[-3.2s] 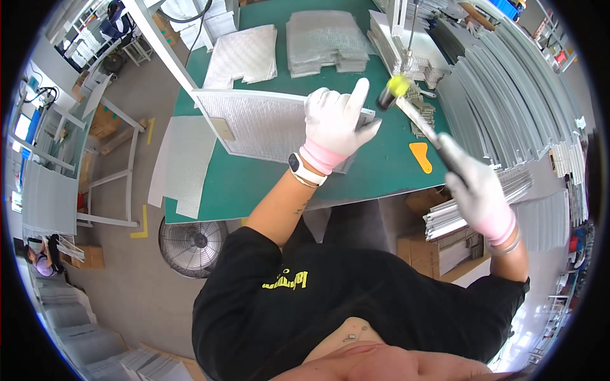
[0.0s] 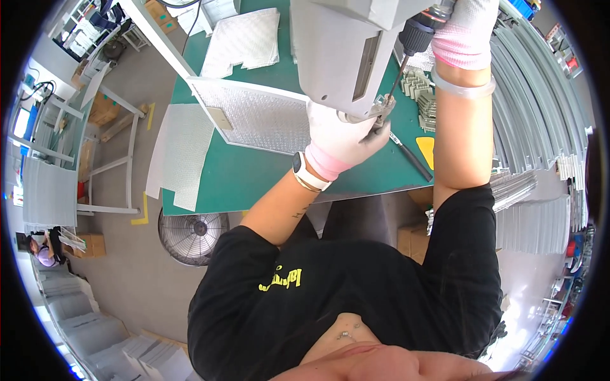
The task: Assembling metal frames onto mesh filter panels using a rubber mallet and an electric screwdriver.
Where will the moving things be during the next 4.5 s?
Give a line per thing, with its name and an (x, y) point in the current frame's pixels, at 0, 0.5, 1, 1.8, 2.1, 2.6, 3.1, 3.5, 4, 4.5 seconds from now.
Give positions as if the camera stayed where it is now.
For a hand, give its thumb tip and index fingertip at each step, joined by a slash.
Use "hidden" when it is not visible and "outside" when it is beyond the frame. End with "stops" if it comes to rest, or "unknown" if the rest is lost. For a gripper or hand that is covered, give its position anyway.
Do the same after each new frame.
metal-framed mesh filter panel: (267, 117) (261, 115) (270, 155) (278, 187) (284, 199) (302, 246) stops
orange electric screwdriver with gray screw feeder box: (386, 33) (376, 68) (363, 96) (411, 31) (388, 31) (388, 54) (402, 39) (404, 57) (419, 42) (389, 51)
left hand: (380, 119)/(387, 107) (379, 126)/(384, 115) (378, 121)/(375, 118) (279, 264)/(281, 255) (287, 213)/(268, 179) (301, 139)/(303, 87) (299, 133)/(306, 98) (313, 129)/(334, 97) (315, 135)/(343, 80) (285, 92)/(334, 57)

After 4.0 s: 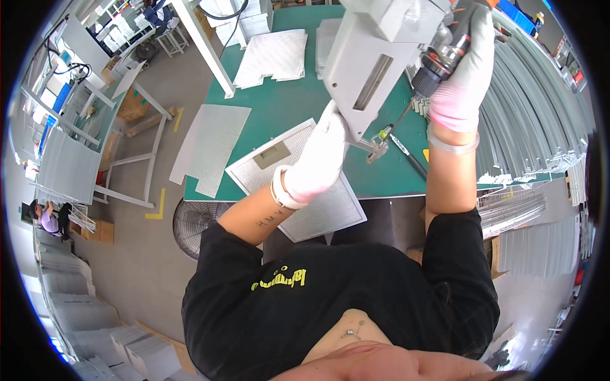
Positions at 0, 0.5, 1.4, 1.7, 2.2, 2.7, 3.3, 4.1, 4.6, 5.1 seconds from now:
orange electric screwdriver with gray screw feeder box: (408, 48) (388, 56) (414, 52) (372, 96) (391, 83) (432, 87) (402, 125) (407, 131) (419, 137) (424, 142)
left hand: (332, 110)/(357, 80) (313, 79)/(351, 63) (288, 138)/(300, 108) (324, 132)/(327, 105) (335, 129)/(349, 113) (358, 153)/(368, 143) (362, 98)/(375, 89) (352, 176)/(365, 107) (386, 197)/(408, 143) (413, 205)/(407, 176)
right hand: (481, 17)/(454, 8) (450, 33)/(423, 24) (480, 24)/(455, 14) (420, 92)/(416, 59) (451, 79)/(431, 63) (492, 68)/(462, 55) (452, 102)/(420, 81) (449, 111)/(420, 82) (450, 127)/(406, 83) (446, 138)/(398, 105)

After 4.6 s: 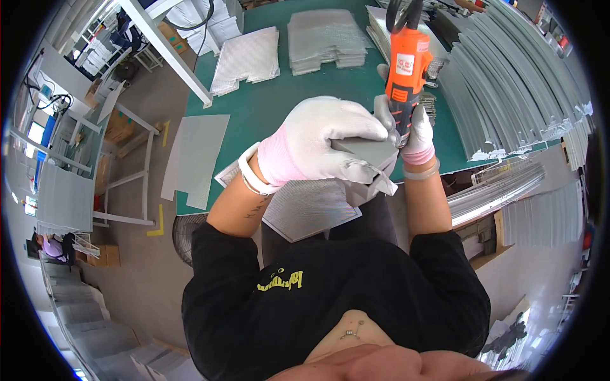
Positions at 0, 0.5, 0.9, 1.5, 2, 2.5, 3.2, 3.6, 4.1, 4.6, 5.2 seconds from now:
orange electric screwdriver with gray screw feeder box: (393, 124) (401, 128) (405, 138) (397, 112) (398, 115) (386, 85) (404, 119) (386, 121) (385, 130) (373, 120) (370, 123)
left hand: (361, 195)/(381, 133) (396, 197)/(385, 167) (406, 211)/(387, 182) (408, 188)/(386, 171) (410, 172)/(382, 163) (419, 136)/(378, 133) (419, 136)/(379, 127) (383, 121)/(374, 113) (374, 130)/(380, 121) (372, 120)/(369, 108) (374, 127)/(368, 117)
right hand: (426, 108)/(376, 68) (424, 121)/(371, 92) (429, 126)/(378, 101) (421, 119)/(379, 98) (415, 110)/(382, 92) (399, 157)/(392, 155) (387, 149)/(384, 143) (393, 142)/(383, 150) (383, 150)/(376, 148) (384, 142)/(374, 140) (383, 150)/(375, 151)

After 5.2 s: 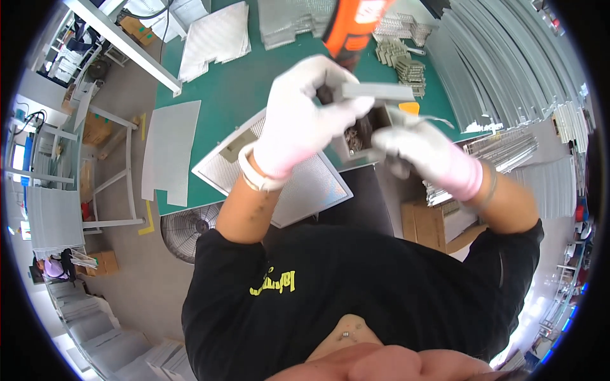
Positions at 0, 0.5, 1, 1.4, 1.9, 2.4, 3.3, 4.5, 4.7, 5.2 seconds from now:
orange electric screwdriver with gray screw feeder box: (356, 93) (348, 110) (353, 123) (349, 125) (348, 119) (340, 95) (340, 91) (321, 87) (323, 89) (320, 101)
left hand: (361, 99)/(353, 87) (354, 111)/(346, 98) (344, 123)/(347, 114) (342, 124)/(342, 110) (348, 140)/(340, 81) (329, 102)/(338, 99) (332, 93)/(339, 96) (309, 97)/(320, 92) (311, 94)/(323, 84) (311, 104)/(327, 99)
right hand: (374, 127)/(362, 126) (370, 146)/(353, 124) (365, 148)/(346, 136) (348, 141)/(343, 125) (349, 141)/(340, 119) (354, 138)/(350, 132) (356, 129)/(350, 131) (428, 110)/(410, 101) (443, 103)/(440, 92) (419, 49)/(421, 39)

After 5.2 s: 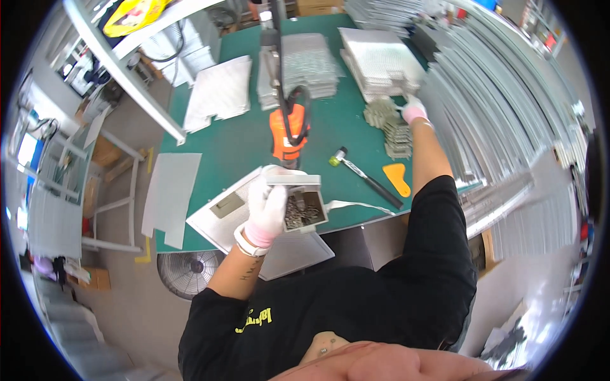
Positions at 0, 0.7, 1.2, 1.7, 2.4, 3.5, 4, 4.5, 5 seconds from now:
orange electric screwdriver with gray screw feeder box: (293, 180) (313, 164) (317, 168) (315, 170) (324, 186) (325, 187) (325, 182) (327, 182) (324, 191)
manual screwdriver with gray-green handle: (401, 107) (394, 147) (306, 255) (312, 261) (347, 238) (366, 216) (337, 247) (360, 242) (353, 252)
left hand: (284, 183)/(300, 177) (304, 170)/(316, 166) (312, 177)/(311, 183) (309, 178)/(312, 181) (316, 190)/(325, 188) (320, 194)/(331, 190) (318, 188)/(329, 186) (318, 190)/(329, 193) (320, 197)/(331, 181)
right hand: (408, 106)/(410, 95) (442, 148)/(449, 144) (368, 254)/(393, 250) (376, 255)/(399, 250) (383, 238)/(407, 240) (373, 198)/(387, 210) (354, 299)/(382, 283) (424, 251)/(426, 248) (416, 309)/(420, 286)

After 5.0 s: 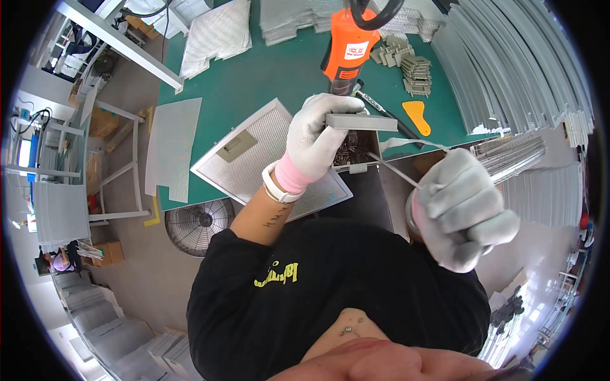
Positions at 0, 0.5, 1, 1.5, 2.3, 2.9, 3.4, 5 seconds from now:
orange electric screwdriver with gray screw feeder box: (350, 121) (353, 122) (353, 118) (355, 113) (356, 111) (349, 122) (355, 140) (353, 110)
manual screwdriver with gray-green handle: (415, 185) (390, 182) (401, 163) (376, 189) (424, 209) (408, 186) (414, 178) (442, 78)
left hand: (346, 127)/(357, 110) (349, 121)/(358, 108) (345, 128)/(358, 121) (346, 123)/(353, 117) (347, 123)/(351, 117) (342, 131)/(352, 120) (353, 143)/(362, 123) (300, 130)/(343, 101)
right hand: (469, 263)/(469, 236) (397, 258)/(424, 233) (465, 172)/(460, 170) (366, 259)/(396, 241) (442, 312)/(463, 275) (456, 264)/(461, 235) (483, 216)/(475, 206) (438, 78)/(454, 67)

